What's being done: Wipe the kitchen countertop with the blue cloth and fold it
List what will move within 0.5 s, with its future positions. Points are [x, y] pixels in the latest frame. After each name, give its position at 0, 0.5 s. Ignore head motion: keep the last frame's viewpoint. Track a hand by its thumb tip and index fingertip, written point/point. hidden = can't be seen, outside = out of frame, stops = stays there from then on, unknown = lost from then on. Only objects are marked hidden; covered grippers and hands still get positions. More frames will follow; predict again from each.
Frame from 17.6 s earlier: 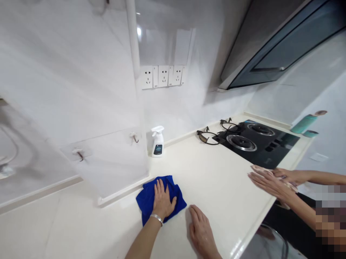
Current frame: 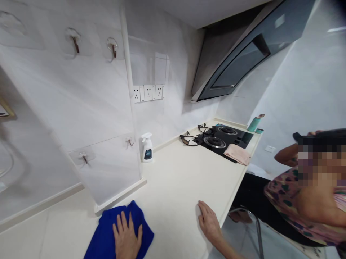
blue cloth: [120, 234] [163, 212]
left hand: [137, 226]/[129, 213] [178, 217]/[177, 199]

